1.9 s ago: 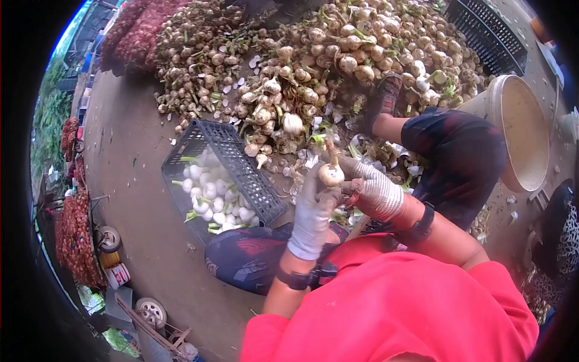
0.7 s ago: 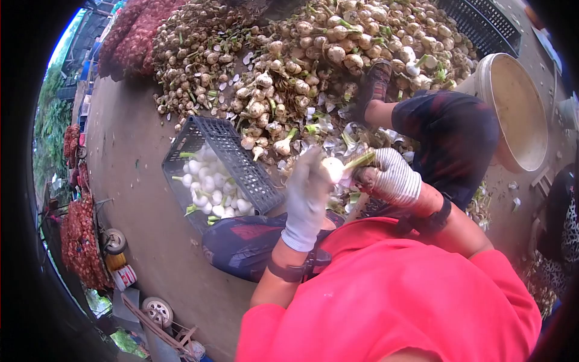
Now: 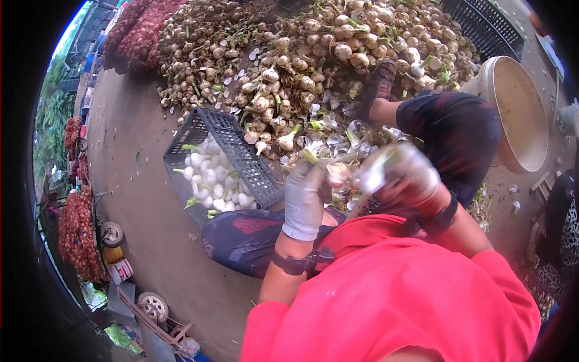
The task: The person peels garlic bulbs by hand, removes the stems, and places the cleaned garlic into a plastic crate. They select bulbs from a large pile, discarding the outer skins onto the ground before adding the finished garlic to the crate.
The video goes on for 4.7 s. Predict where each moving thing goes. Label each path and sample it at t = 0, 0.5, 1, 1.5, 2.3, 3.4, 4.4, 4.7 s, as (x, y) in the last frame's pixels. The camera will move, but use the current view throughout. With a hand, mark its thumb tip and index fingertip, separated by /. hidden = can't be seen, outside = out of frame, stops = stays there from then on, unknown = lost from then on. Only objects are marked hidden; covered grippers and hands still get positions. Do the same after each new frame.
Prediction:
garlic bulb with long thin stem: (337, 174) (329, 164) (344, 185) (402, 152) hidden hidden hidden hidden
large garlic bulb with green stem: (286, 142) (286, 142) (286, 142) (286, 142) (320, 139) (338, 184) (284, 168) (303, 186)
left hand: (322, 164)/(329, 167) (335, 176)/(337, 165) (338, 193)/(336, 186) (383, 159)/(388, 139) (327, 148)/(313, 121) (329, 203)/(317, 165) (249, 178)/(264, 161) (269, 189)/(287, 178)
right hand: (382, 171)/(369, 174) (342, 178)/(349, 166) (359, 163)/(360, 163) (406, 161)/(388, 123) (326, 126)/(327, 137) (378, 193)/(362, 189) (395, 171)/(388, 142) (326, 175)/(322, 166)

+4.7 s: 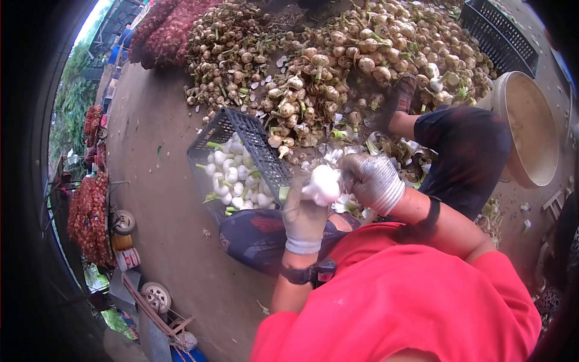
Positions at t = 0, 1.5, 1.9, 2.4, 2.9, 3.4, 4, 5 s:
garlic bulb with green stem: hidden (319, 161) (331, 201) (337, 183) (348, 210) (336, 174) (328, 203) (520, 138)
left hand: (293, 184)/(310, 176) (335, 171)/(309, 144) (350, 208)/(324, 186) (319, 187)/(325, 179) (326, 200)/(331, 201) (338, 188)/(337, 182) (314, 211)/(305, 208) (436, 172)/(433, 120)
right hand: (346, 176)/(343, 168) (341, 142)/(335, 154) (352, 188)/(345, 197) (363, 181)/(351, 186) (373, 178)/(373, 167) (349, 192)/(357, 178) (357, 191)/(361, 186) (422, 157)/(432, 128)

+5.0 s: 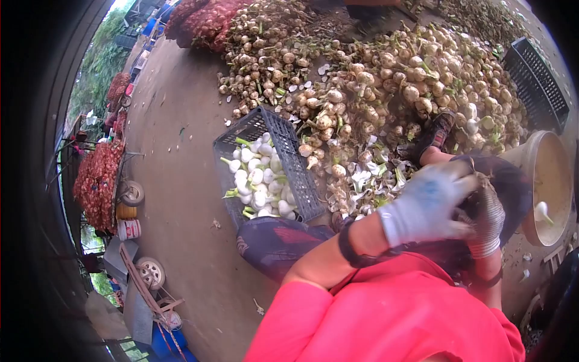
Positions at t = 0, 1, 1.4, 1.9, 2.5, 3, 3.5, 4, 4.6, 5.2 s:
large round garlic bulb: hidden hidden (361, 180) (360, 219) (360, 215) (357, 201) (354, 205) (353, 208) (303, 199) (344, 224)
left hand: (465, 231)/(476, 184) (352, 184)/(350, 177) (353, 187)/(349, 169) (376, 243)/(353, 222) (361, 210)/(361, 210) (353, 215)/(348, 205) (365, 232)/(370, 217) (365, 230)/(367, 224) (280, 210)/(290, 194) (330, 210)/(340, 201)
right hand: (454, 209)/(469, 183) (413, 133)/(412, 130) (387, 179)/(368, 173) (374, 224)/(365, 226) (373, 234)/(368, 235) (392, 223)/(399, 198) (376, 219)/(377, 214) (377, 214)/(380, 212) (375, 248)/(366, 240) (369, 242)/(364, 245)

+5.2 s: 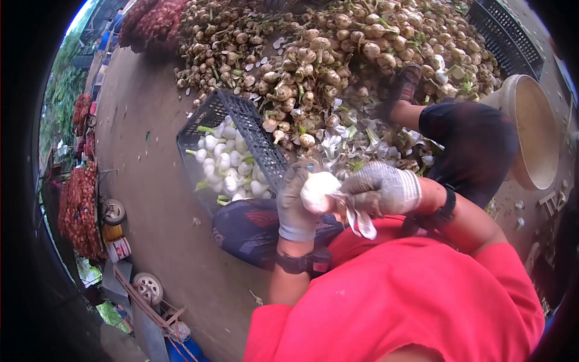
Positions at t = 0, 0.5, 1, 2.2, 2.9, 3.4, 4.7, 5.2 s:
large round garlic bulb: (320, 192) (313, 157) (249, 169) stops
small garlic bulb with green stem: hidden hidden hidden (366, 199) (360, 175) (357, 175) (331, 174) (336, 173)
left hand: (298, 175)/(307, 164) (286, 151)/(290, 147) (300, 146)/(296, 138) (392, 211)/(362, 166) (337, 159)/(372, 159) (367, 178)/(354, 147) (301, 170)/(323, 148) (343, 172)/(328, 139)
right hand: (347, 202)/(342, 206) (363, 164)/(364, 151) (361, 96)/(361, 94) (379, 184)/(377, 191) (380, 173)/(373, 174) (379, 177)/(372, 175) (385, 156)/(379, 131) (354, 169)/(357, 165)

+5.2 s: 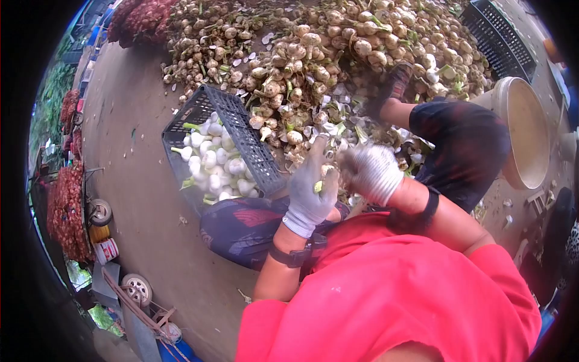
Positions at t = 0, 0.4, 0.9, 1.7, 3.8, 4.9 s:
small garlic bulb with green stem: (327, 172) (336, 157) (307, 176) (526, 115) hidden hidden
pink-streaked garlic bulb: hidden hidden hidden hidden (363, 193) (389, 170)
left hand: (335, 171)/(319, 137) (348, 179)/(329, 151) (279, 166)/(293, 135) (329, 111)/(313, 104) (330, 167)/(371, 160) (364, 162)/(381, 139)
right hand: (346, 168)/(348, 164) (341, 198)/(339, 190) (362, 171)/(361, 171) (524, 117)/(533, 94) (442, 166)/(426, 155) (413, 178)/(398, 149)

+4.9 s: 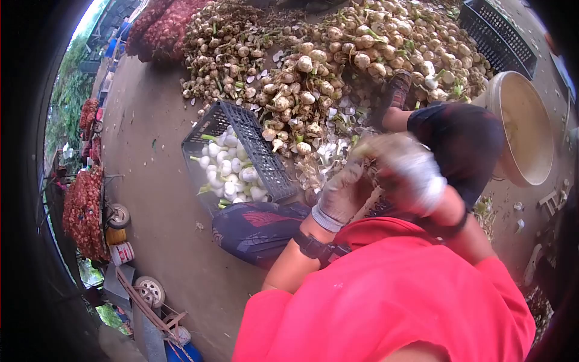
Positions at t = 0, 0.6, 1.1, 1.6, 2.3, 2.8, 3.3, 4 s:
round tan garlic bulb: (303, 148) (306, 149) (324, 158) (364, 202) (349, 185) (238, 168) hidden hidden
brown-skinned garlic bulb: hidden hidden hidden hidden hidden hidden (310, 118) (342, 163)
left hand: (347, 160)/(366, 141) (308, 146)/(301, 142) (339, 162)/(321, 131) (371, 214)/(379, 169) (347, 175)/(346, 173) (216, 175)/(227, 165) (311, 126)/(288, 117) (347, 175)/(332, 138)
right hand: (394, 174)/(374, 146) (411, 126)/(394, 114) (345, 164)/(338, 155) (380, 192)/(375, 202) (374, 197)/(367, 195) (407, 224)/(397, 232) (384, 166)/(371, 152) (347, 151)/(345, 157)

